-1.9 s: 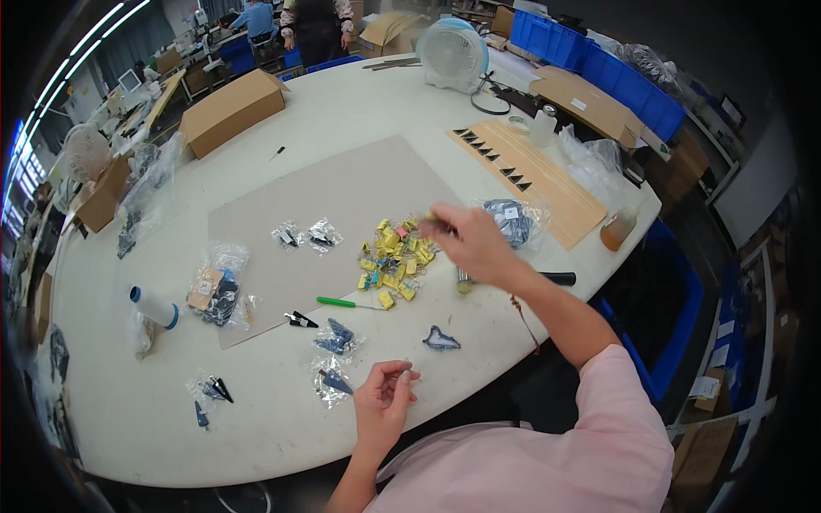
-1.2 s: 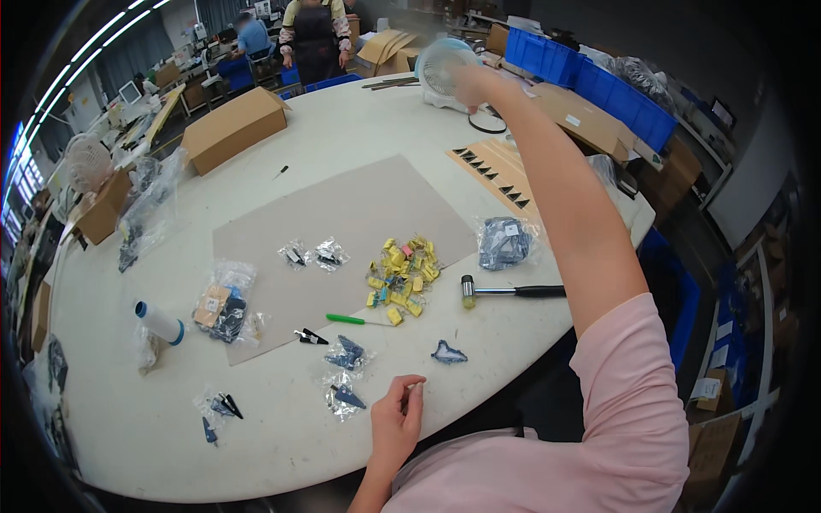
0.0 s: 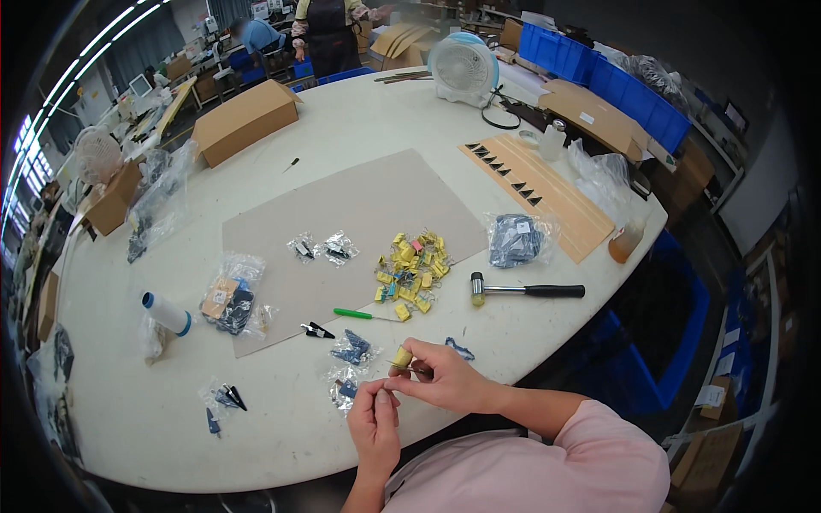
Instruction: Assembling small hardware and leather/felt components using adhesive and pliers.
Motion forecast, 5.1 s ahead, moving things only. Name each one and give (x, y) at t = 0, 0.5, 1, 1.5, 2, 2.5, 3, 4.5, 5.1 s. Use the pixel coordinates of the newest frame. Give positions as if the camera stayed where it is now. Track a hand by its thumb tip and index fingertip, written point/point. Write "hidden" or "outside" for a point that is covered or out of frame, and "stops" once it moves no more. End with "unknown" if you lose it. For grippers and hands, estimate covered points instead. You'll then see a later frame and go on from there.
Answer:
red-handled thread snips: (417, 369) (419, 368) (426, 375) (430, 376) (431, 356) (431, 361) (441, 374) (454, 361) (438, 370)
bare silver metal hair clip: (386, 386) (393, 387) (391, 393) (407, 403) (390, 387) (398, 390) (385, 389) (404, 397) (406, 393)
left hand: (382, 392)/(394, 387) (389, 393)/(395, 383) (389, 397)/(393, 385) (405, 405)/(405, 400) (390, 399)/(392, 398) (401, 400)/(397, 391) (387, 393)/(386, 384) (401, 402)/(399, 394) (349, 387)/(361, 385)
right hand: (391, 390)/(402, 379) (402, 370)/(411, 361) (398, 395)/(401, 376) (405, 396)/(412, 393) (407, 366)/(400, 369) (403, 380)/(403, 377) (409, 391)/(415, 389) (423, 377)/(425, 379) (409, 389)/(412, 389)

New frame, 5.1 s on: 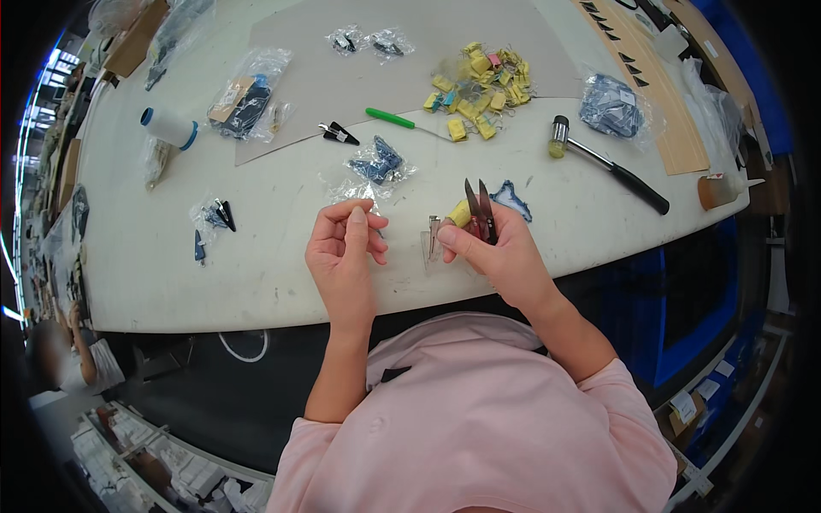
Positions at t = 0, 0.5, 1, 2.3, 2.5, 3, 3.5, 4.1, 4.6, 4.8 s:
red-handled thread snips: (485, 221) (479, 218) (477, 206) (475, 202) (493, 206) (579, 203) (540, 208) (490, 241) (487, 248) (511, 239)
bare silver metal hair clip: (434, 239) (428, 233) (435, 240) (433, 239) (437, 226) (278, 207) stops
blue denim scrap: (512, 200) (512, 200) (512, 200) (512, 200) (512, 200) (512, 200) (506, 183) (263, 349) (320, 354) hidden
left hand: (360, 212)/(377, 214) (422, 246)/(425, 240) (436, 272)/(433, 240) (432, 254)/(438, 240) (417, 248)/(421, 242) (277, 234)/(265, 210) (446, 249)/(447, 217) (271, 353)/(264, 341) (312, 349)/(315, 351) (297, 334)/(304, 337)
right hand: (439, 234)/(443, 236) (444, 223)/(440, 226) (437, 211)/(431, 220) (438, 202)/(432, 212) (459, 207)/(450, 213) (550, 190)/(551, 200) (512, 208)/(521, 195) (463, 246)/(468, 251) (468, 246)/(461, 238) (500, 241)/(490, 222)

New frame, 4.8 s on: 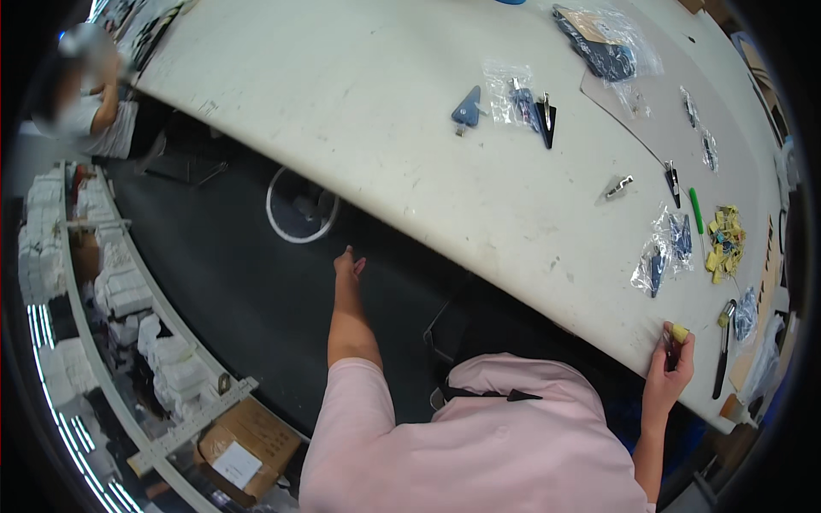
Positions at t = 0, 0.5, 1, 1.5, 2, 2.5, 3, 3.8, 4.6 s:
red-handled thread snips: (672, 350) (677, 364) (658, 344) (713, 340) stops
bare silver metal hair clip: (617, 187) (617, 187) (617, 187) (617, 187) (612, 183) (649, 163) stops
round white-rimmed waste bin: (303, 204) (294, 230) (378, 268) (521, 317) stops
black triangular hair clip: (672, 182) (672, 182) (672, 182) (672, 182) (672, 182) (672, 182) (671, 181) (707, 234) (695, 261)
left hand: (349, 246)/(349, 253) (335, 233)/(343, 233) (398, 295)/(400, 289) (248, 156)/(240, 145) (602, 185)/(605, 172) (632, 159)/(646, 142) (637, 157)/(649, 147) (698, 210)/(688, 209) (688, 250)/(682, 244)
right hand: (664, 344)/(669, 327) (678, 353)/(679, 342) (650, 338)/(661, 328) (715, 327)/(719, 323) (701, 254)/(711, 258) (688, 234)/(695, 228) (667, 194)/(683, 179) (700, 250)/(714, 220) (687, 273)/(681, 268)

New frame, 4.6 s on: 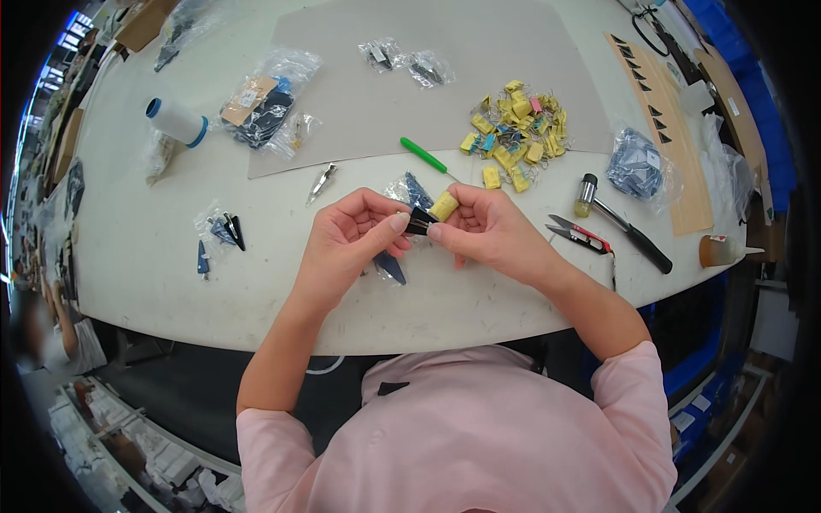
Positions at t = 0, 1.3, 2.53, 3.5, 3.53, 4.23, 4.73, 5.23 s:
black triangular hair clip: (419, 222) (409, 214) (369, 144) stops
denim triangular hair clip with black back: (389, 265) (389, 265) (386, 258) (425, 259) (426, 258) (397, 288) (396, 250) (401, 254)
small clear plastic bag: (385, 265) (385, 265) (372, 257) (407, 266) (408, 267) (385, 277) (387, 241) (387, 253)
left hand: (402, 220)/(405, 213) (384, 208)/(388, 195) (356, 241)/(351, 238) (377, 240)/(382, 243) (378, 240)/(383, 243) (391, 278)/(384, 253) (388, 274)/(392, 254) (384, 273)/(384, 262)
right hand: (432, 234)/(432, 229) (429, 222)/(440, 230) (409, 234)/(402, 211) (406, 220)/(420, 221) (406, 220)/(420, 221) (423, 263)/(426, 253) (426, 235)/(428, 226) (426, 242)/(417, 232)

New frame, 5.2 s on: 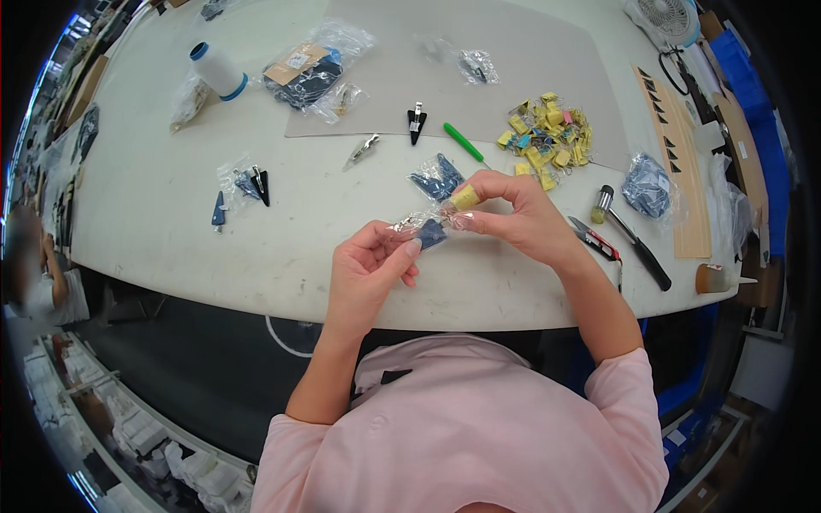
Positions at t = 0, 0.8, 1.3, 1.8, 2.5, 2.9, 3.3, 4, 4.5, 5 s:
denim triangular hair clip with black back: (431, 232) (455, 197) (453, 244) (447, 247) (472, 240) (454, 244) (457, 242) (458, 222) (479, 225) (463, 247)
small clear plastic bag: (422, 226) (380, 216) (365, 221) (365, 221) (213, 313) hidden hidden hidden hidden hidden
left hand: (414, 246)/(415, 236) (361, 231)/(345, 191) (432, 235)/(438, 223) (381, 248)/(368, 222) (205, 310)/(192, 296) (274, 329)/(277, 327) (307, 321)/(306, 317) (210, 244)/(218, 228) (451, 217)/(453, 212) (467, 259)/(469, 228)
right hand: (461, 221)/(453, 211) (482, 188)/(480, 186) (483, 262)/(490, 238) (478, 254)/(468, 232) (488, 247)/(480, 227) (478, 249)/(469, 230) (479, 250)/(470, 231) (489, 228)/(478, 204) (512, 227)/(498, 203) (497, 249)/(484, 232)

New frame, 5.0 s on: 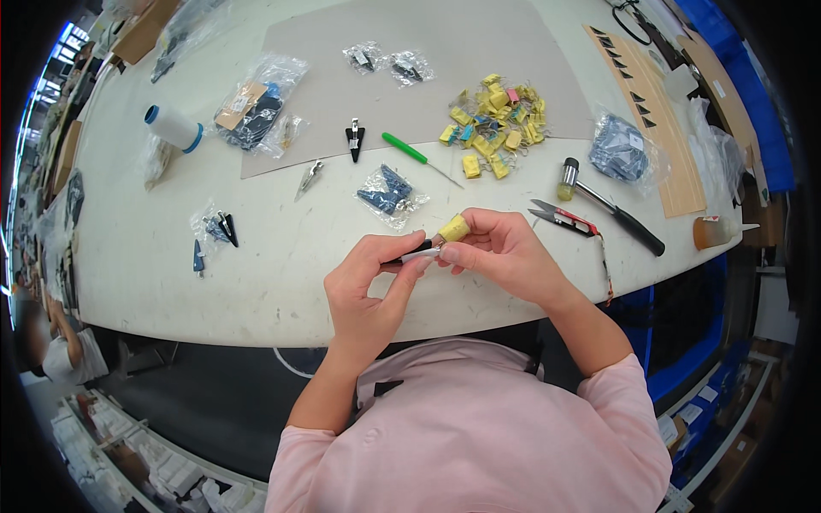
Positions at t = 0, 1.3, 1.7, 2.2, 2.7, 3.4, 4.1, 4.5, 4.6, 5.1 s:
red-handled thread snips: (566, 219) (566, 219) (566, 219) (566, 219) (565, 223) (494, 220) (466, 230) (551, 208) stops
denim triangular hair clip with black back: (417, 253) (416, 253) (406, 261) (412, 262) (410, 257) (409, 255) (420, 264) (424, 257) (428, 256) (440, 260)
left hand: (423, 264)/(417, 233) (411, 266)/(408, 239) (389, 257)/(398, 249) (402, 269)/(401, 249) (407, 268)/(411, 240) (403, 268)/(405, 230) (424, 263)/(427, 235) (412, 252)/(415, 235) (413, 252)/(418, 240) (411, 259)/(419, 259)
right hand: (448, 249)/(435, 234) (437, 257)/(433, 259) (437, 276)/(437, 255) (439, 261)/(435, 258) (538, 223)/(544, 209) (472, 229)/(467, 215) (427, 247)/(434, 242) (485, 253)/(499, 229) (453, 267)/(459, 250) (463, 258)/(464, 244)

